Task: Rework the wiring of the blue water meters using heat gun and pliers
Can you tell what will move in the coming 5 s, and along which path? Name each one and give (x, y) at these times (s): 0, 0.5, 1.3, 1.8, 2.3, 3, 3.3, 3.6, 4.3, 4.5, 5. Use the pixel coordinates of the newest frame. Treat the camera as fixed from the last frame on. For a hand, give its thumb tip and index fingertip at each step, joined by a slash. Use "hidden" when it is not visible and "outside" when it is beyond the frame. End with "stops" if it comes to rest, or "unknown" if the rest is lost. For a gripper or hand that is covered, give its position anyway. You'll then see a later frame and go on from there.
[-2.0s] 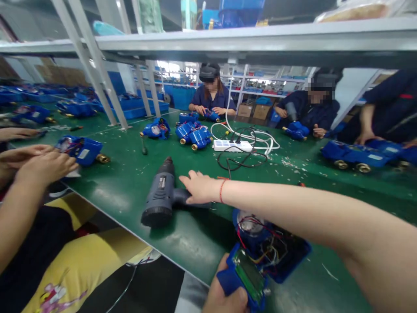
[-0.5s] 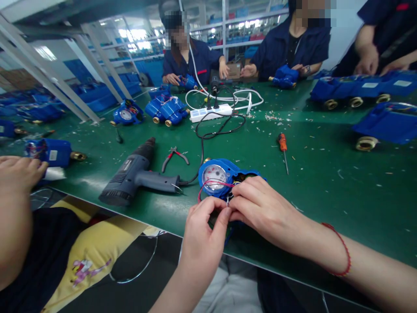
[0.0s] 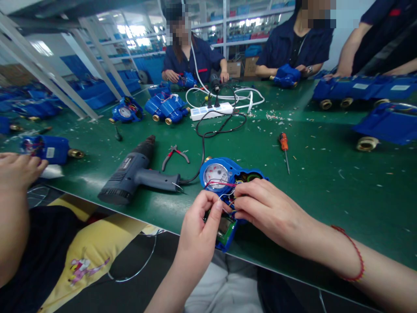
thin white wire: (226, 199) (228, 205) (223, 202) (224, 201) (222, 198) (226, 198) (223, 199) (220, 207) (220, 201) (217, 204) (217, 208)
left hand: (219, 199)/(222, 209) (234, 210)/(234, 215) (223, 205)/(222, 210) (227, 202)/(223, 218) (219, 195)/(221, 209) (229, 199)/(223, 212) (225, 196)/(222, 210) (219, 201)/(220, 210) (220, 204)/(215, 213) (215, 201)/(210, 216) (215, 201)/(212, 217)
right hand: (240, 211)/(236, 209) (235, 206)/(233, 213) (245, 210)/(244, 217) (228, 214)/(222, 220) (240, 262)/(241, 274) (225, 211)/(224, 223) (242, 218)/(237, 231) (229, 220)/(224, 218) (223, 211)/(222, 221) (223, 214)/(221, 222) (226, 214)/(221, 225)

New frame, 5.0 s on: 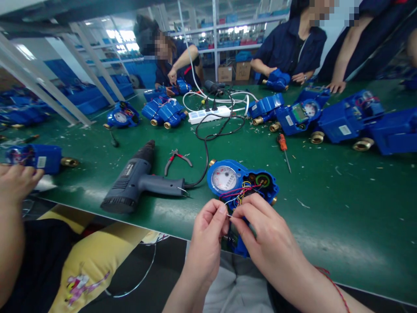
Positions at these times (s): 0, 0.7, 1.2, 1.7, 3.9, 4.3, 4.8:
thin white wire: (229, 210) (234, 214) (226, 211) (225, 212) (222, 208) (221, 208) (219, 208)
left hand: (228, 203)/(225, 219) (232, 205)/(231, 224) (216, 201)/(220, 211) (218, 204)/(223, 218) (226, 212)/(221, 220) (223, 205)/(218, 216) (233, 213)/(229, 208)
right hand: (239, 215)/(235, 226) (249, 217)/(247, 229) (276, 224)/(280, 247) (236, 215)/(233, 226) (239, 212)/(234, 226) (240, 213)/(235, 225) (233, 211)/(237, 219)

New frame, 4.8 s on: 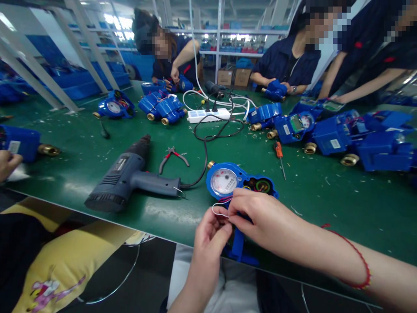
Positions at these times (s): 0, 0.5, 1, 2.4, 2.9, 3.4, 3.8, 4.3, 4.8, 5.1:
blue cover with LCD circuit board: (237, 246) (237, 246) (237, 246) (237, 246) (237, 246) (237, 246) (237, 246) (240, 243) (246, 250) (246, 250)
thin white wire: (217, 211) (224, 219) (222, 215) (224, 210) (225, 213) (227, 215) (226, 214) stops
left hand: (232, 217)/(228, 212) (246, 227)/(243, 229) (239, 221)/(237, 225) (235, 213)/(238, 234) (249, 223)/(244, 224) (247, 223)/(242, 230) (248, 218)/(239, 225) (220, 213)/(221, 222) (226, 216)/(224, 222) (220, 213)/(223, 224)
right hand: (231, 214)/(235, 224) (257, 221)/(242, 224) (263, 242)/(292, 258) (242, 221)/(243, 230) (240, 218)/(246, 228) (254, 200)/(250, 213) (256, 237)/(259, 245) (244, 237)/(237, 233) (239, 222)/(233, 230) (248, 223)/(250, 240)

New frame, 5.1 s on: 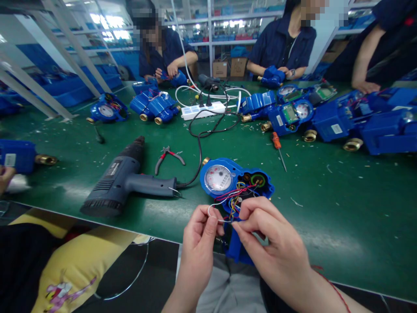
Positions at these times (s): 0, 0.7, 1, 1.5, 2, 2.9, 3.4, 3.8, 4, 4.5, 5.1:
thin white wire: (217, 215) (222, 220) (226, 221) (221, 214) (213, 210) stops
left hand: (214, 211)/(218, 223) (225, 216)/(224, 230) (232, 217)/(229, 231) (217, 210)/(221, 219) (233, 216)/(228, 223) (218, 210)/(215, 217) (215, 210)/(215, 220) (212, 205)/(214, 218) stops
right hand: (242, 221)/(244, 238) (238, 227)/(231, 236) (247, 226)/(242, 235) (265, 229)/(261, 243) (238, 243)/(236, 227) (242, 230)/(234, 220) (226, 219)/(224, 228) (227, 220)/(221, 227) stops

